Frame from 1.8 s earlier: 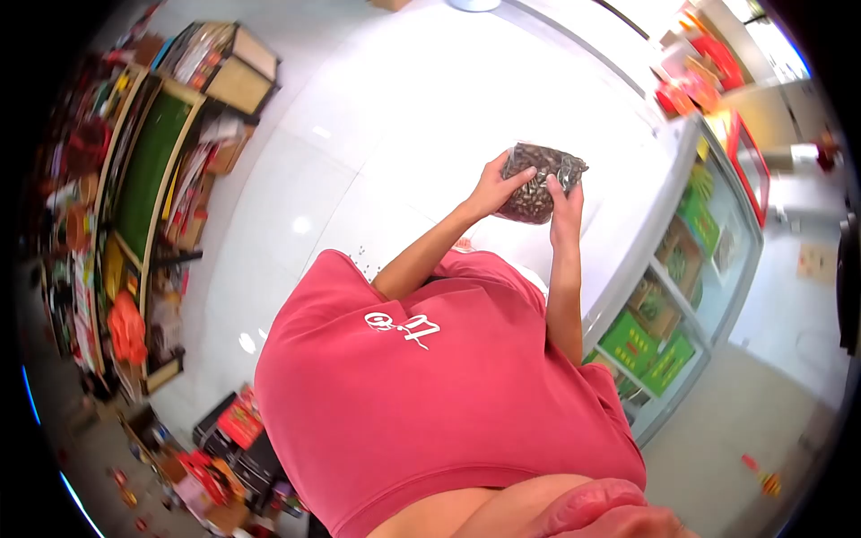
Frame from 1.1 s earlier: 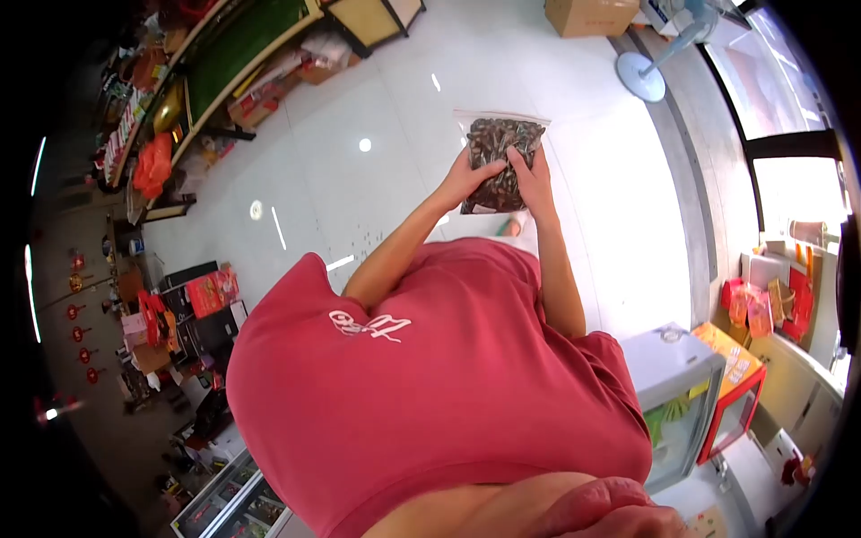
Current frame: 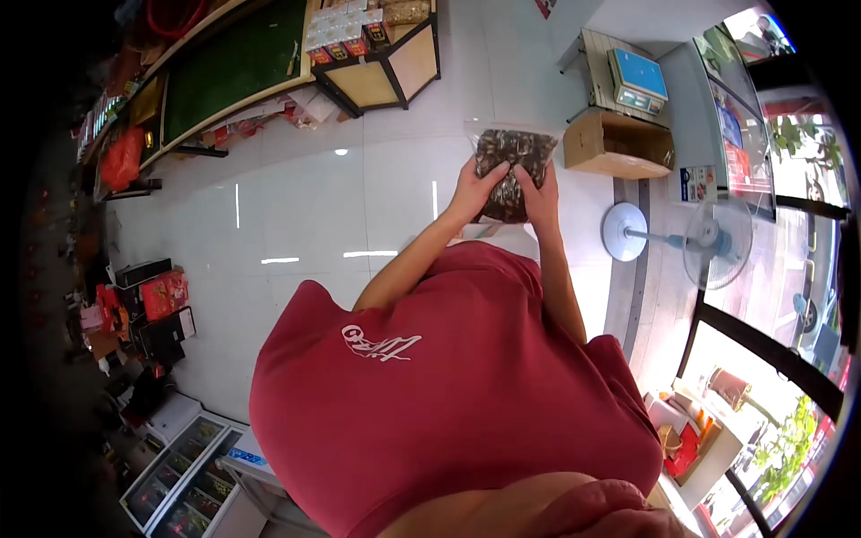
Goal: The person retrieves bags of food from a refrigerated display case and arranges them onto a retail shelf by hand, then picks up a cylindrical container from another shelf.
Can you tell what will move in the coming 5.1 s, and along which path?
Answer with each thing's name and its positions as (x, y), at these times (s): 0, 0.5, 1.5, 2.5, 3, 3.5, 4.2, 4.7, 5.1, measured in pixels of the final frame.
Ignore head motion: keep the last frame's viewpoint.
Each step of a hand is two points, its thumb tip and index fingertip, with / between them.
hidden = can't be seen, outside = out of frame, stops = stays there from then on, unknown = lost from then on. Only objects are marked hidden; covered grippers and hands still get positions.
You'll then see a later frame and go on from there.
clear zip bag of dark seeds: (510, 172) (541, 26) outside outside outside outside outside outside hidden
left hand: (508, 162)/(507, 151) outside outside outside outside outside outside outside outside
right hand: (520, 166)/(533, 149) outside outside outside outside outside outside outside outside

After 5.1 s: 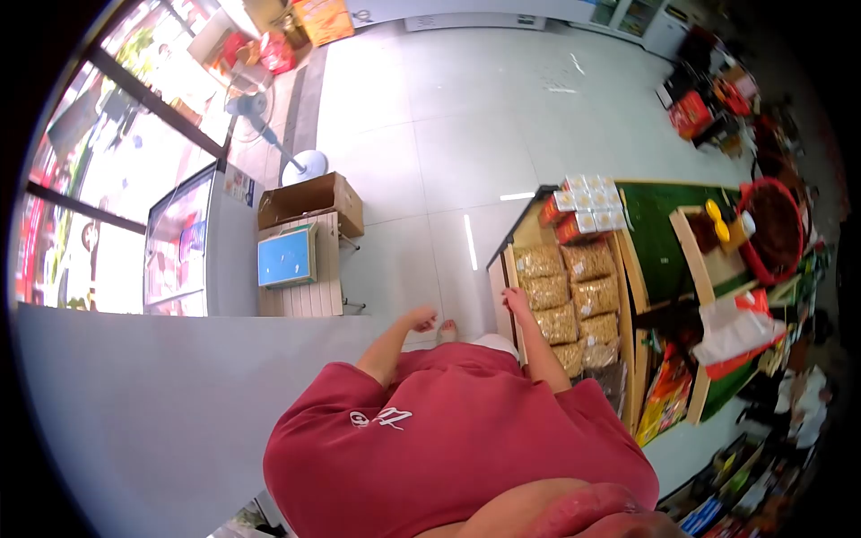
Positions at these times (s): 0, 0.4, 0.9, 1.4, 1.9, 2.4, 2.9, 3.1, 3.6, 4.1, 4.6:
left hand: (439, 313)/(437, 320) (389, 333)/(396, 340) (418, 177)/(420, 182) (425, 123)/(425, 128) (442, 62)/(443, 66) (468, 29)/(467, 32) (473, 19)/(472, 22) (480, 12)/(477, 16) outside outside outside
right hand: (504, 289)/(502, 295) (502, 287)/(502, 292) (541, 232)/(538, 237) (531, 155)/(529, 159) (518, 69)/(516, 71) (527, 54)/(526, 58) (524, 18)/(523, 21) (541, 26)/(542, 27) outside/(535, 0) outside outside

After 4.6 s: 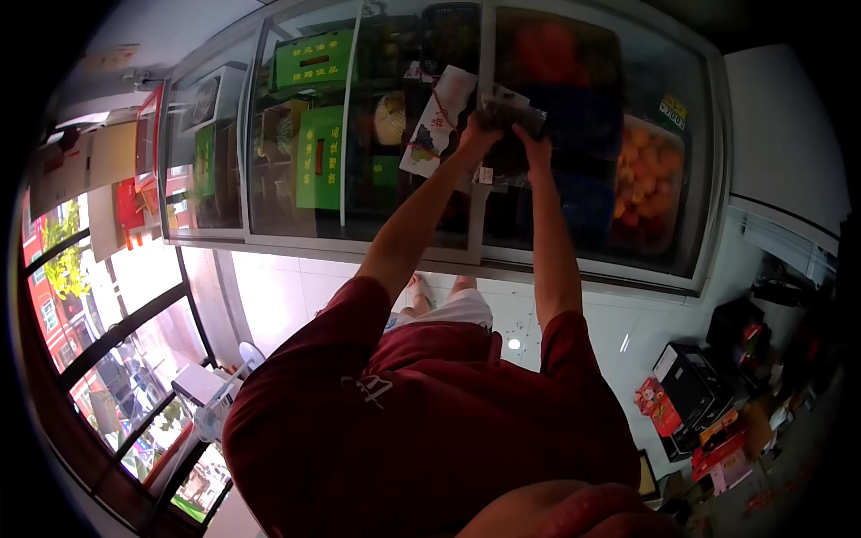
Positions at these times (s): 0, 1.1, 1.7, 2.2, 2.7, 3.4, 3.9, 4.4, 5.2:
clear zip bag of dark seeds: (509, 134) (283, 315) (274, 435) (294, 462) (284, 478) (295, 501) (297, 505) (310, 511) (338, 524)
left hand: (501, 133)/(478, 113) (290, 313)/(288, 295) (278, 434)/(273, 427) (298, 462)/(298, 460) (286, 480)/(289, 480) (297, 504)/(299, 502) (299, 507)/(301, 505) (312, 515)/(314, 512) (340, 528)/(342, 526)
right hand: (517, 123)/(531, 123) (281, 314)/(278, 282) (276, 436)/(262, 421) (292, 462)/(288, 455) (282, 477)/(280, 473) (293, 501)/(293, 498) (295, 506)/(296, 504) (310, 512)/(311, 510) (339, 526)/(341, 523)

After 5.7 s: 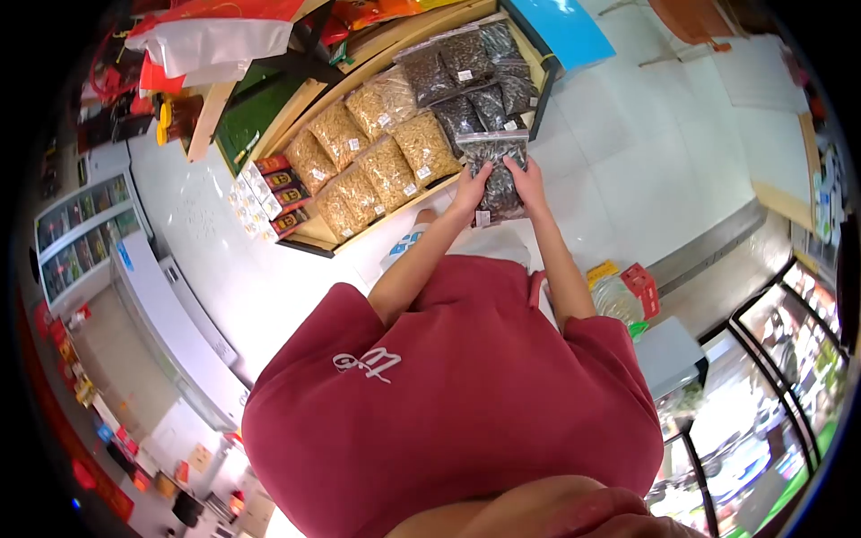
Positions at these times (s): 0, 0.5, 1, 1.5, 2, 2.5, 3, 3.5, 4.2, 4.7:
clear zip bag of dark seeds: (494, 176) (502, 83) (497, 37) (501, 38) (501, 38) (501, 38) (501, 38) (501, 38) (501, 38) hidden
left hand: (489, 164)/(488, 159) (494, 74)/(491, 74) (491, 37)/(476, 37) (461, 147)/(462, 146) (458, 221)/(460, 229) (396, 249)/(402, 252) (356, 316)/(362, 315) (302, 320)/(308, 320) (227, 300)/(230, 298) (168, 213)/(171, 211)
right hand: (507, 158)/(507, 157) (505, 67)/(517, 66) (499, 25)/(519, 19) (517, 89)/(523, 76) (476, 178)/(474, 172) (264, 535)/(261, 534) (230, 515)/(231, 523) (249, 276)/(252, 273) (242, 218)/(247, 220) (220, 194)/(225, 195)

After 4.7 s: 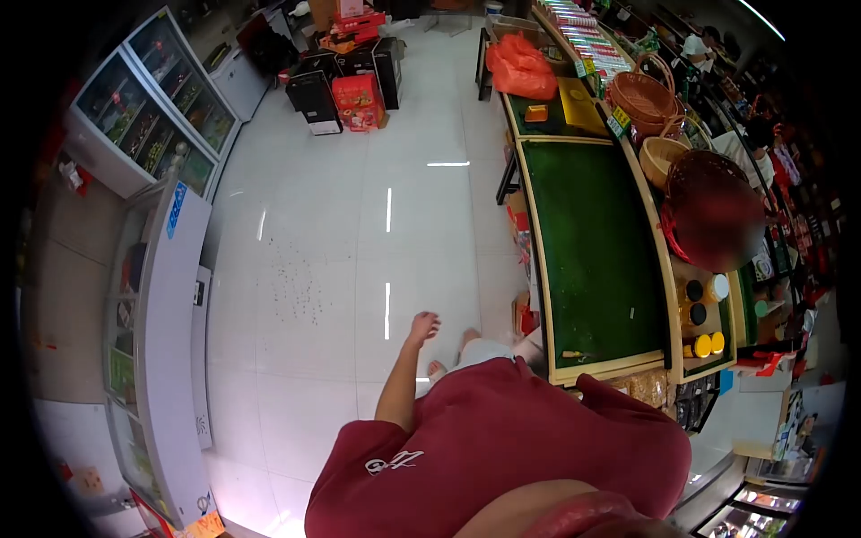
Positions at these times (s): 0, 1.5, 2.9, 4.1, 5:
clear cylindrical container with pink label: hidden (574, 21) (574, 21) (572, 15) (488, 20)
left hand: (434, 318)/(437, 320) (397, 115)/(398, 118) (549, 4)/(552, 5) (569, 9)/(575, 14) (488, 12)/(494, 21)
right hand: (565, 384)/(568, 388) (475, 149)/(477, 154) (563, 20)/(565, 24) (569, 10)/(576, 19) (484, 16)/(486, 23)

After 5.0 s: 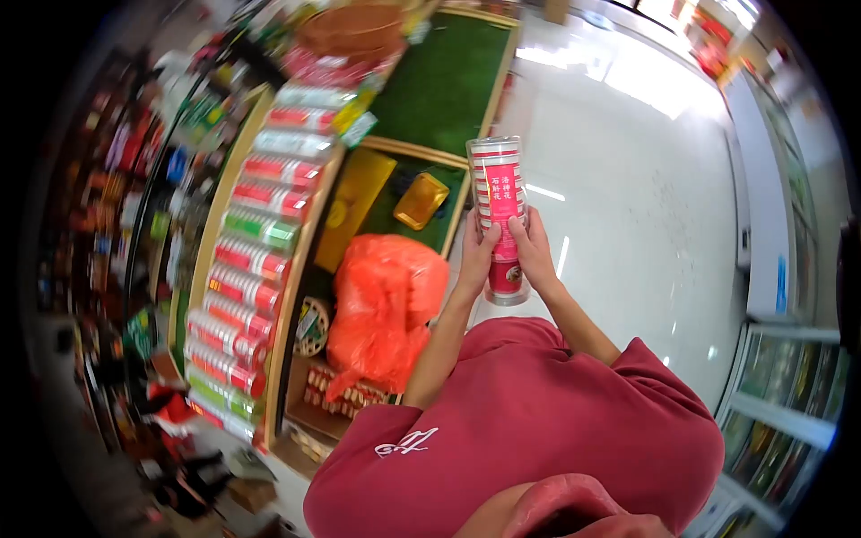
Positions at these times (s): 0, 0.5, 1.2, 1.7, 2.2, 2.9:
clear cylindrical container with pink label: (500, 218) (697, 280) (765, 257) (783, 261) (805, 274) (817, 280)
left hand: (500, 225)/(490, 204) (701, 281)/(699, 268) (770, 254)/(767, 251) (789, 258)/(786, 257) (810, 271)/(807, 270) (820, 278)/(819, 277)
right hand: (512, 219)/(512, 206) (706, 288)/(705, 281) (770, 261)/(767, 263) (787, 264)/(784, 267) (807, 276)/(805, 279) (819, 281)/(818, 285)

